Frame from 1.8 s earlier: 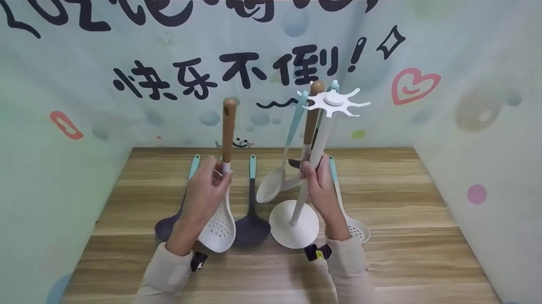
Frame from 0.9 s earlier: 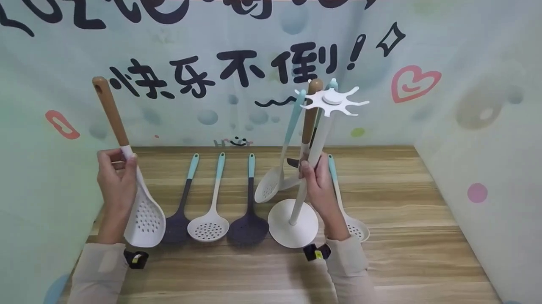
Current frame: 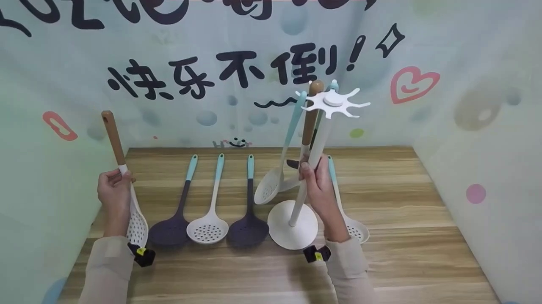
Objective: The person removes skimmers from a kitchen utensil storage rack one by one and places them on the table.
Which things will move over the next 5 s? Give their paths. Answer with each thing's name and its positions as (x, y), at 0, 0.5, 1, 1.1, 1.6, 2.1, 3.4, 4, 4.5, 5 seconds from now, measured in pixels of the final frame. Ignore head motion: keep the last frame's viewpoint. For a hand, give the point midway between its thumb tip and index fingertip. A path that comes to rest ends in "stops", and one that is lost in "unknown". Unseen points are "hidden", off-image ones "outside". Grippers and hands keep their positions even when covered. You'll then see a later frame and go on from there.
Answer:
white skimmer with wooden handle: (128, 184) (142, 191) (144, 198) (144, 200) (145, 202) stops
left hand: (124, 164) (145, 174) (149, 183) (150, 185) (154, 186) (192, 146) (324, 138) stops
right hand: (303, 153) (302, 153) (302, 154) (303, 153) (303, 153) (303, 154) (310, 153) (359, 130) (359, 108) (339, 131)

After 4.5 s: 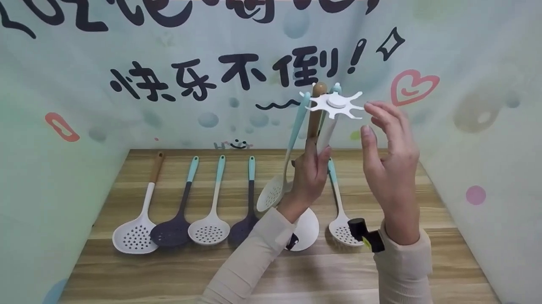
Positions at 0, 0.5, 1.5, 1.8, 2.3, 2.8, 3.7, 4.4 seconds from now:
dark skimmer with teal handle: (297, 165) (297, 165) (297, 165) (342, 172) (345, 176) (359, 179) (384, 188) (369, 198)
right hand: (362, 111) (343, 133) (348, 162) (338, 170) (339, 174) (351, 182) (380, 177) (365, 189)

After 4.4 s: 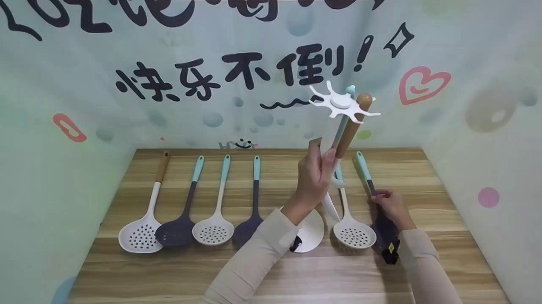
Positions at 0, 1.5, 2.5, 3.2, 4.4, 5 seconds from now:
dark skimmer with teal handle: (376, 199) (348, 200) (355, 202) (362, 199) (361, 212) (361, 212)
white skimmer with teal handle: (345, 203) (337, 205) (335, 205) (335, 205) (333, 205) (326, 213)
right hand: (372, 190) (343, 194) (345, 203) (355, 198) (328, 226) (328, 226)

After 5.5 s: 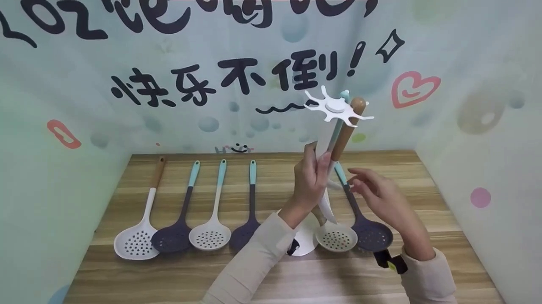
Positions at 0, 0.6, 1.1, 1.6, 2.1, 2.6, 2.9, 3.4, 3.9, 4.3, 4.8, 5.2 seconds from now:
white skimmer with wooden handle: (334, 162) (332, 166) (337, 172) (349, 171) (373, 170) (412, 167) (415, 177) (400, 192) (388, 199) (386, 202) stops
right hand: (348, 174) (325, 173) (328, 182) (340, 178) (364, 173) (404, 165) (409, 171) (397, 183) (386, 197) (384, 198) (384, 202) (383, 206)

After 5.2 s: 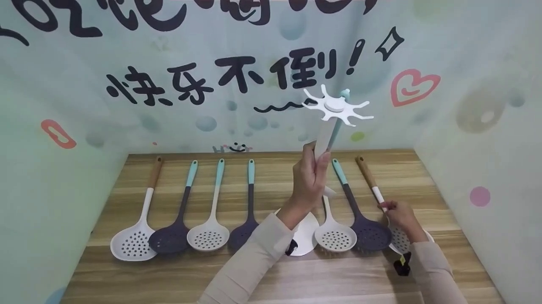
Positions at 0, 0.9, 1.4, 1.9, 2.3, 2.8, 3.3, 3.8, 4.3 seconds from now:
white skimmer with teal handle: (331, 144) (331, 144) (331, 144) (331, 144) (331, 144) (331, 144) (331, 144) (336, 177) (336, 177)
right hand: (382, 205) (368, 170) (347, 145) (357, 126) (345, 135) (322, 144) (359, 151) (336, 170) (334, 171)

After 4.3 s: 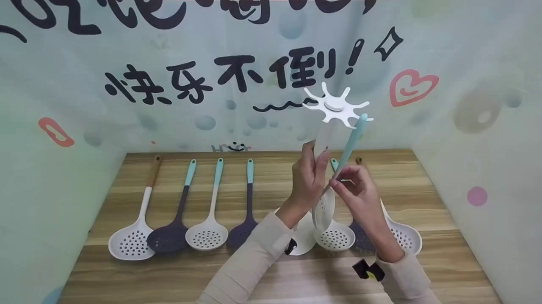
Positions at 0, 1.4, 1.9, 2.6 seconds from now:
white skimmer with teal handle: (335, 177) (444, 169) (444, 187) (421, 201)
right hand: (334, 170) (440, 163) (439, 174) (416, 193)

